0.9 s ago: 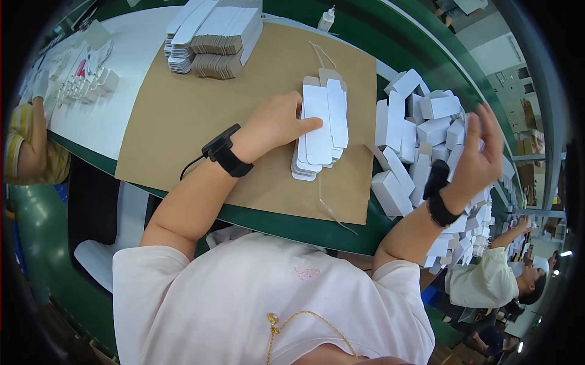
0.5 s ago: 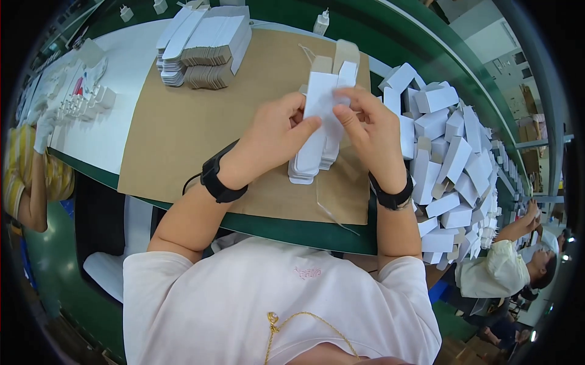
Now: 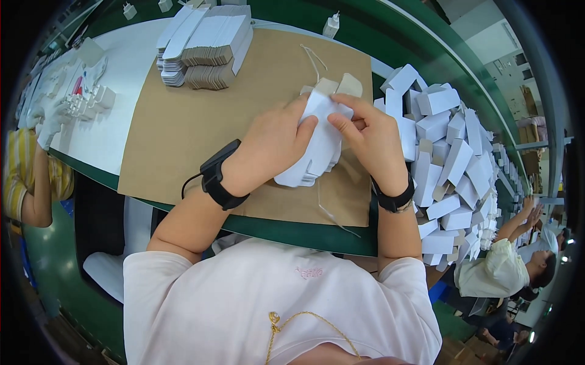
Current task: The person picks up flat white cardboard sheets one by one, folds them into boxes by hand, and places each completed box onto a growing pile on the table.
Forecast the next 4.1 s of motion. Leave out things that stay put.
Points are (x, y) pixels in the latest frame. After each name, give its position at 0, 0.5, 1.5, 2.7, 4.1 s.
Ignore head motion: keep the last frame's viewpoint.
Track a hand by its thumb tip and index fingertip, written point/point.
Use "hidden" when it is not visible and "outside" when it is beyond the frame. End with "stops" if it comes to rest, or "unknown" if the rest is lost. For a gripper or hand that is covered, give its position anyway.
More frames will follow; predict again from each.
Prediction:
white cardboard box blank: (315, 137) (315, 135) (313, 128) (308, 152) (437, 102)
white cardboard box blank: (333, 153) (333, 153) (333, 153) (333, 153) (292, 115)
left hand: (314, 123)/(314, 107) (302, 113)/(293, 107) (304, 121)/(292, 113) (317, 128)/(297, 86) (296, 117)/(278, 78)
right hand: (334, 120)/(339, 103) (348, 116)/(353, 88) (316, 135)/(333, 99) (336, 117)/(332, 101) (428, 107)/(441, 86)

